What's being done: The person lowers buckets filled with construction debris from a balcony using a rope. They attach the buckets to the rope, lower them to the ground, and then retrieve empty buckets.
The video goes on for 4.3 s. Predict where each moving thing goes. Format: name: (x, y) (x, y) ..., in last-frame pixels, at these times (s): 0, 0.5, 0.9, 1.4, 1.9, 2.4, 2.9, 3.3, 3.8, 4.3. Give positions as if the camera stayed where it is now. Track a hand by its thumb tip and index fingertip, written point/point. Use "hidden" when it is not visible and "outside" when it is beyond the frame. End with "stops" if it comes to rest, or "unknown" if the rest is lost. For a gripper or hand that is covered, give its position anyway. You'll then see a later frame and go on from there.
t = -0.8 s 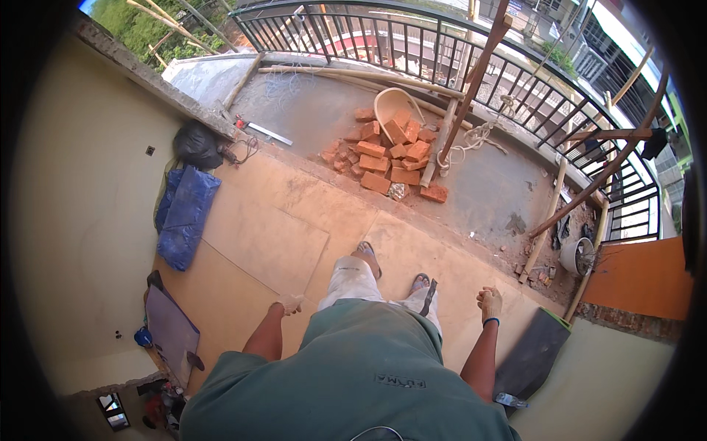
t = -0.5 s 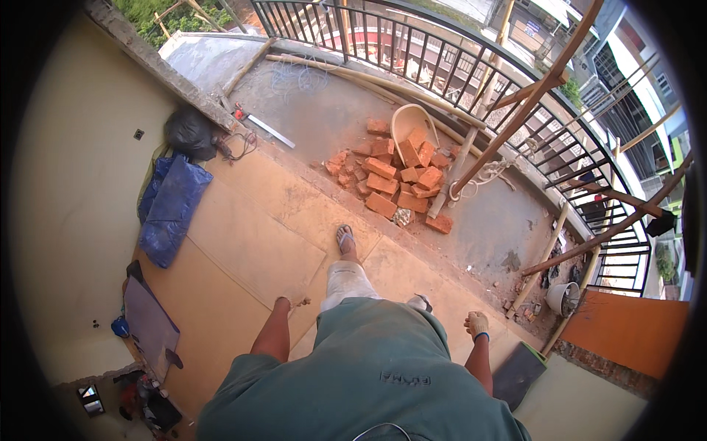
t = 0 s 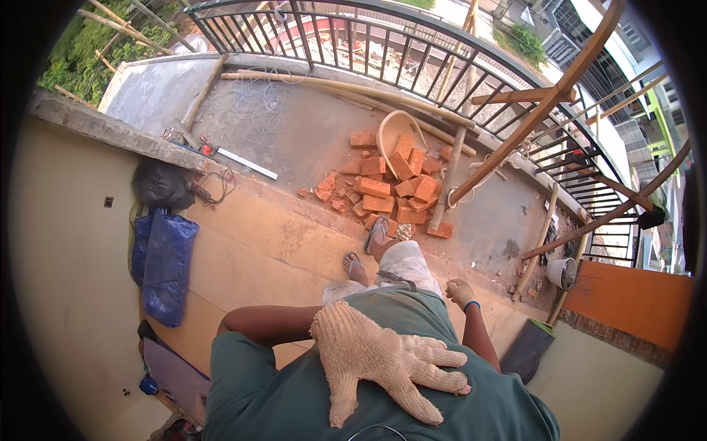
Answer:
left hand: (333, 419)/(432, 412) (385, 105)/(420, 130) (391, 29)/(405, 32) (348, 9)/(337, 15) stops
right hand: (448, 284)/(446, 284) (423, 229)/(421, 231) (415, 256)/(409, 258) (449, 100)/(453, 104) (439, 33)/(441, 39) (437, 38)/(439, 41) stops

